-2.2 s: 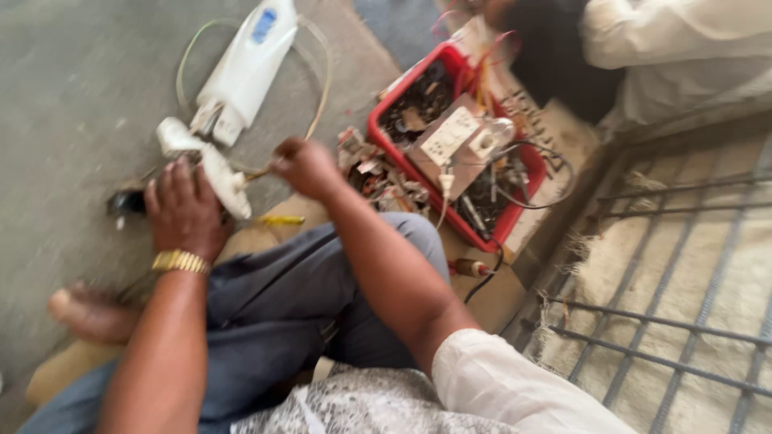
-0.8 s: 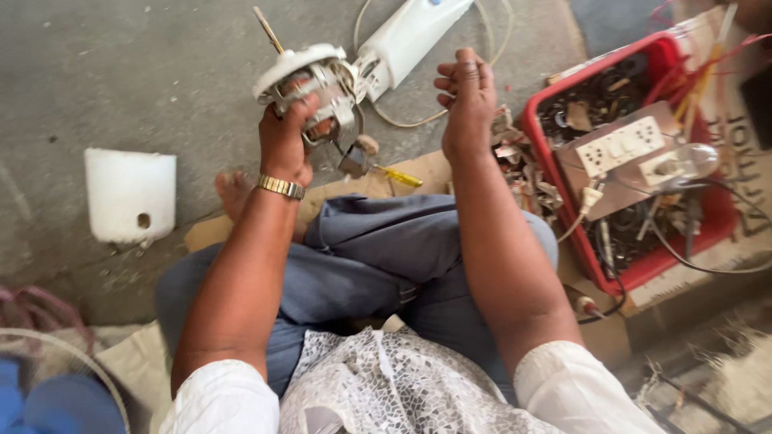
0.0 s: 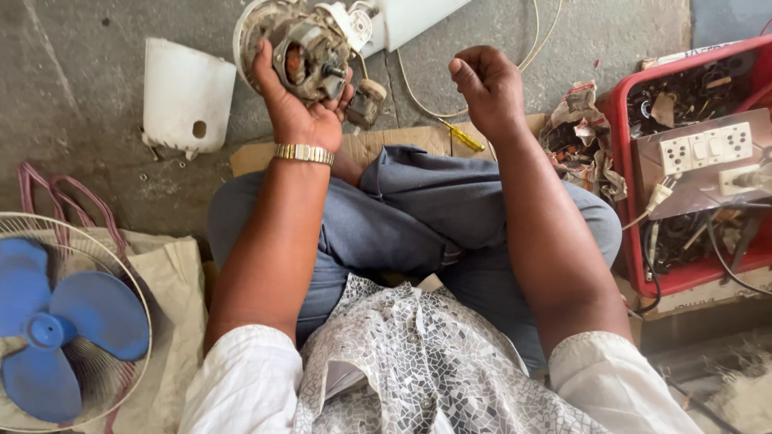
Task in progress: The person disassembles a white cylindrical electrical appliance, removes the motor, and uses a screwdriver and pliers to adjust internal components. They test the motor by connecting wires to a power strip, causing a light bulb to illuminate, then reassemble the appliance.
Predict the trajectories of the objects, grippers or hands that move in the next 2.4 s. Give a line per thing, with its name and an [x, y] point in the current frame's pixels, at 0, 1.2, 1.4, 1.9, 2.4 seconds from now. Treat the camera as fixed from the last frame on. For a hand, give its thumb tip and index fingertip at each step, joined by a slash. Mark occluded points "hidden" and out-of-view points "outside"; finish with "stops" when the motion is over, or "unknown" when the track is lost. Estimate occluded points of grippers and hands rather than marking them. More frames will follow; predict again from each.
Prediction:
fan motor with white end plate: [302, 54] [266, 77] [271, 86] [315, 94] [347, 103]
small oil bottle with red nozzle: [610, 305] [610, 305] [610, 305] [617, 313] [625, 183]
left hand: [260, 47]/[311, 39] [234, 75]/[277, 69] [249, 79]/[279, 70] [261, 72]/[298, 70] [268, 93]/[314, 70]
right hand: [453, 64]/[459, 63] [747, 299]/[758, 297] [695, 356]/[706, 351] [603, 283]/[632, 290] [619, 193]/[661, 171]

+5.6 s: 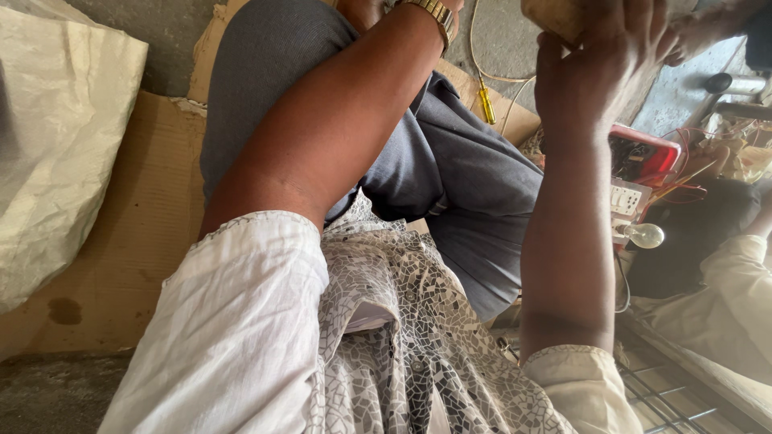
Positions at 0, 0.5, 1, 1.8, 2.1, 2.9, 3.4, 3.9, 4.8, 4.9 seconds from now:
small oil bottle with red nozzle: [555, 14] [668, 105] [560, 291] [475, 299] hidden hidden [510, 289] stops
red-handled pliers: hidden hidden hidden hidden hidden hidden hidden hidden [697, 180] [692, 153]
right hand: [558, 42]/outside [646, 126]/[655, 114] [546, 274]/[575, 290] [474, 291]/[499, 312] [527, 292]/[553, 300] [573, 245]/[577, 250] unknown

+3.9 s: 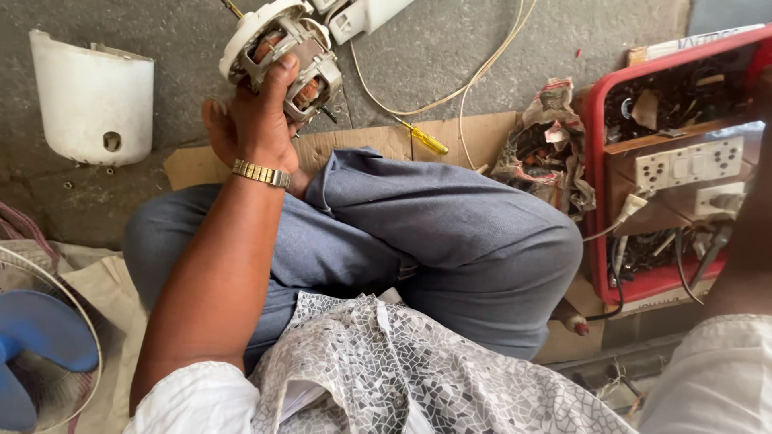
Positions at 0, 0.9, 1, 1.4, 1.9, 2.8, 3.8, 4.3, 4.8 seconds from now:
fan motor with white end plate: [285, 63] [275, 73] [271, 78] [263, 79] [268, 73] [293, 76] [293, 84] [294, 89] [323, 75]
red-handled pliers: hidden [728, 147] [686, 112] outside outside [420, 159] [393, 159] [366, 174] [429, 108]
left hand: [284, 62]/[277, 45] [252, 64]/[259, 49] [247, 62]/[262, 45] [245, 64]/[255, 49] [262, 63]/[260, 46] [271, 62]/[275, 43] [245, 65]/[288, 60] [273, 77]/[289, 62] [361, 109]/[295, 63]
right hand: [728, 61]/[742, 52] [711, 158]/[761, 147] [649, 153]/[685, 133] outside outside [407, 207]/[394, 240] [372, 208]/[384, 172] [365, 218]/[378, 184] [424, 163]/[433, 125]

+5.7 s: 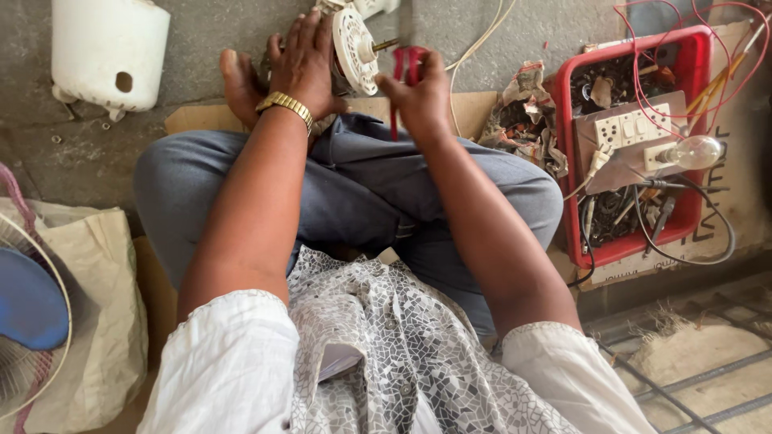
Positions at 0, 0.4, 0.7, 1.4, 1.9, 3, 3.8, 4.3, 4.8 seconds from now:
fan motor with white end plate: [344, 54] [344, 49] [353, 48] [355, 36] [381, 2] hidden [386, 6] [405, 31] [404, 48]
red-handled pliers: [405, 60] [475, 45] [485, 50] [434, 61] [447, 62] [500, 70] [477, 59] [470, 88] [470, 88]
left hand: [350, 101]/[330, 3] [337, 100]/[319, 8] [345, 100]/[329, 7] [354, 96]/[338, 23] [390, 61]/outside unknown
right hand: [377, 77]/[406, 59] [459, 48]/[470, 36] [454, 50]/[451, 37] [407, 75]/[413, 65] [425, 91]/[431, 54] [448, 66]/[454, 56] [474, 54]/[497, 52] outside outside

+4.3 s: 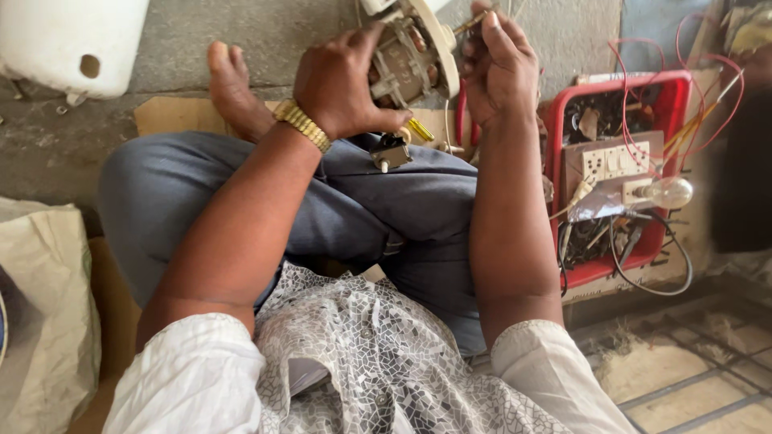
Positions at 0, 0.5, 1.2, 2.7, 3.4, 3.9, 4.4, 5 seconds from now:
fan motor with white end plate: [408, 58] [405, 75] [399, 68] [391, 43] [395, 36] [397, 34] [406, 36] [402, 46]
left hand: [402, 114]/[379, 23] [408, 125]/[378, 38] [401, 114]/[376, 33] [394, 90]/[369, 11] [391, 82]/[379, 7] [395, 81]/[374, 2] [404, 85]/[384, 1] [403, 91]/[384, 16]
right hand: [493, 17]/[483, 11] [486, 24]/[484, 26] [491, 28]/[486, 29] outside outside outside outside [459, 0]/[467, 29]

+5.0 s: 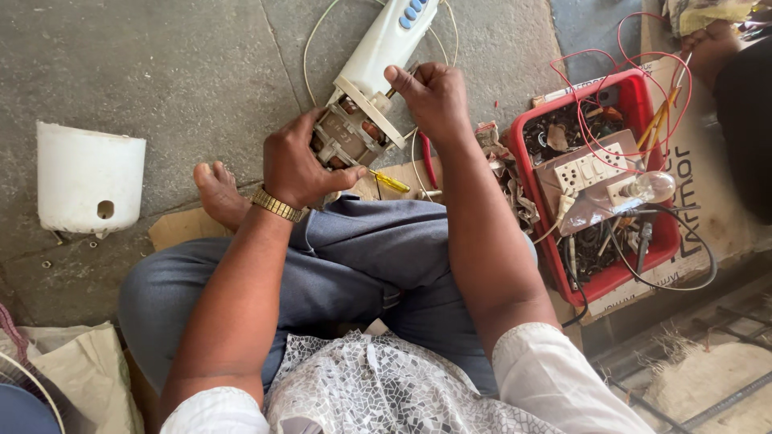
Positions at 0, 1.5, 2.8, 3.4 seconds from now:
fan motor with white end plate: [355, 128] [288, 100] [236, 134] [236, 134]
left hand: [362, 167]/[330, 111] [275, 97]/[271, 108] [168, 80]/[118, 75] [168, 145]/[166, 156]
right hand: [396, 76]/[413, 95] [509, 51]/[504, 56] [579, 237]/[598, 234] [585, 198]/[587, 193]

